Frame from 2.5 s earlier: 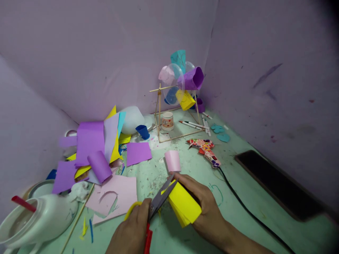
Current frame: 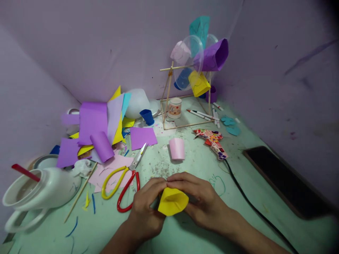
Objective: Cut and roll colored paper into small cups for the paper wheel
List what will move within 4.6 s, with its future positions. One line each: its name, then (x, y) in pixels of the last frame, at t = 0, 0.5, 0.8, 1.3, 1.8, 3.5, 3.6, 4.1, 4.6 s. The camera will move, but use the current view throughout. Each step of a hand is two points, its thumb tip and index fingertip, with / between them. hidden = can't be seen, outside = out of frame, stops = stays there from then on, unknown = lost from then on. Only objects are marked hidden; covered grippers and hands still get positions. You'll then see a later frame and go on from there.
yellow paper cup: (173, 201) (173, 199) (173, 189) (180, 195) (182, 200) (175, 198) (175, 200) (177, 206) (179, 217)
floral patterned glue gun: (213, 140) (213, 140) (213, 140) (213, 140) (213, 140) hidden (213, 138) (213, 153) (203, 190)
left hand: (167, 199)/(175, 187) (166, 201)/(172, 186) (158, 195)/(165, 177) (172, 211)/(169, 179) (174, 220)/(167, 183) (166, 207)/(164, 183) (164, 207)/(164, 183) (165, 212)/(168, 186) (166, 220)/(173, 192)
right hand: (176, 201)/(163, 185) (175, 201)/(164, 182) (174, 226)/(169, 174) (175, 210)/(174, 187) (176, 207)/(176, 196) unknown

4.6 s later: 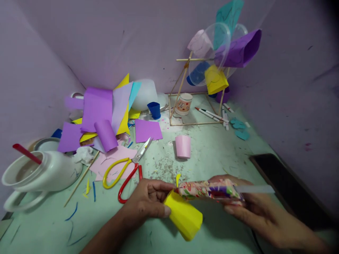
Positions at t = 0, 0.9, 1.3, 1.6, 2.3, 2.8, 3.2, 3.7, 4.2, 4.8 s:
yellow paper cup: (184, 215) (184, 226) (183, 226) (183, 226) (182, 200) (184, 194) (182, 191) (185, 196) (184, 197) (187, 197)
floral patterned glue gun: (211, 191) (209, 210) (209, 211) (211, 209) (223, 148) (220, 151) stops
left hand: (171, 217)/(178, 190) (173, 221)/(179, 196) (174, 219)/(179, 196) (172, 222)/(180, 198) (170, 206)/(170, 179) (175, 206)/(173, 178) (167, 183)/(176, 183) (175, 195)/(177, 186) (177, 198)/(175, 186) (175, 194)/(174, 183)
right hand: (226, 206)/(211, 185) (231, 227)/(208, 198) (231, 228)/(209, 198) (232, 220)/(209, 197) (223, 154)/(221, 157) (186, 222)/(184, 177) (178, 208)/(178, 177) (179, 210)/(179, 186) (178, 210)/(179, 187) (177, 213)/(186, 178)

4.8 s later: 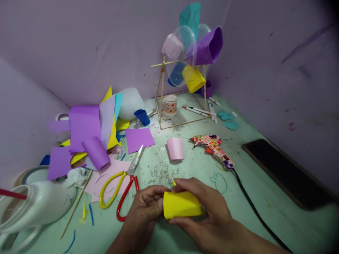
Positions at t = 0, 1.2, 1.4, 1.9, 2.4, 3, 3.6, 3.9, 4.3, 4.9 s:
yellow paper cup: (182, 205) (178, 198) (178, 199) (178, 199) (176, 191) (173, 194) (172, 195) (168, 188) (170, 190) (174, 197)
left hand: (170, 203)/(169, 191) (166, 197)/(173, 193) (168, 201)/(176, 196) (169, 201)/(176, 198) (164, 200)/(165, 191) (167, 208)/(169, 183) (168, 203)/(171, 189) (168, 195)/(162, 183) (170, 195)/(167, 183) (165, 196)/(163, 177)
right hand: (173, 224)/(175, 186) (176, 208)/(167, 197) (178, 207)/(169, 199) (178, 206)/(171, 201) (190, 200)/(171, 178) (182, 210)/(169, 171) (174, 201)/(166, 189) (170, 203)/(164, 183) (174, 207)/(167, 182) (176, 219)/(169, 191)

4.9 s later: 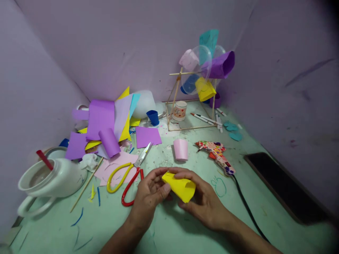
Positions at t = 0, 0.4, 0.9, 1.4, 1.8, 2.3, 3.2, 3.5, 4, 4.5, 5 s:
yellow paper cup: (179, 187) (181, 186) (179, 195) (178, 190) (189, 181) (188, 183) (179, 202) (179, 201) (182, 191) (179, 191) (176, 192)
left hand: (171, 185)/(169, 171) (171, 188)/(168, 174) (168, 183)/(167, 181) (169, 182)/(165, 179) (141, 176)/(140, 167) (132, 177)/(130, 162) (175, 193)/(173, 183) (175, 197)/(175, 187) (166, 188)/(162, 175) (165, 195)/(163, 179) (171, 200)/(174, 189)
right hand: (180, 204)/(176, 180) (180, 207)/(175, 166) (178, 224)/(175, 168) (180, 224)/(174, 166) (190, 198)/(179, 163) (188, 209)/(178, 164) (174, 197)/(169, 181) (175, 196)/(170, 186) (179, 200)/(176, 180) (179, 208)/(173, 180) (176, 205)/(171, 183)

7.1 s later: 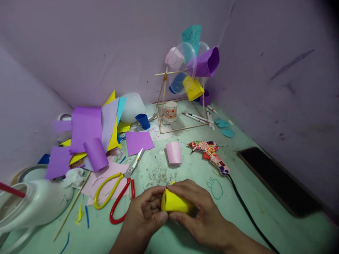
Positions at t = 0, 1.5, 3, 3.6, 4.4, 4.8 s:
yellow paper cup: (176, 202) (178, 203) (175, 208) (174, 203) (169, 207) (168, 206)
left hand: (171, 213)/(168, 191) (160, 203)/(165, 210) (168, 211)/(164, 199) (166, 210)/(166, 199) (163, 213)/(160, 197) (165, 217)/(164, 197)
right hand: (171, 216)/(166, 190) (171, 212)/(165, 192) (168, 220)/(161, 197) (167, 218)/(164, 192) (175, 209)/(163, 190) (175, 230)/(162, 193)

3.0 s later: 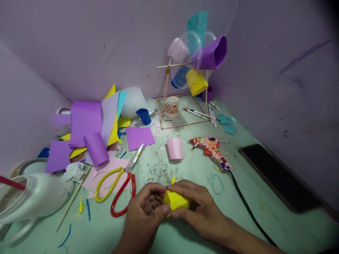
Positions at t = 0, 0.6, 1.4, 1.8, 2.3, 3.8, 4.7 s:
yellow paper cup: (176, 202) (175, 197) (170, 201) (169, 200) (183, 204) (179, 211) (174, 207)
left hand: (169, 205)/(165, 193) (167, 204)/(167, 193) (164, 207)/(162, 191) (166, 211)/(165, 191) (159, 200)/(160, 193) (163, 201)/(163, 192) (169, 206)/(168, 199)
right hand: (170, 214)/(163, 191) (168, 212)/(165, 186) (176, 203)/(164, 185) (177, 224)/(164, 187) (182, 177)/(165, 184) (174, 222)/(162, 190) (169, 212)/(158, 195)

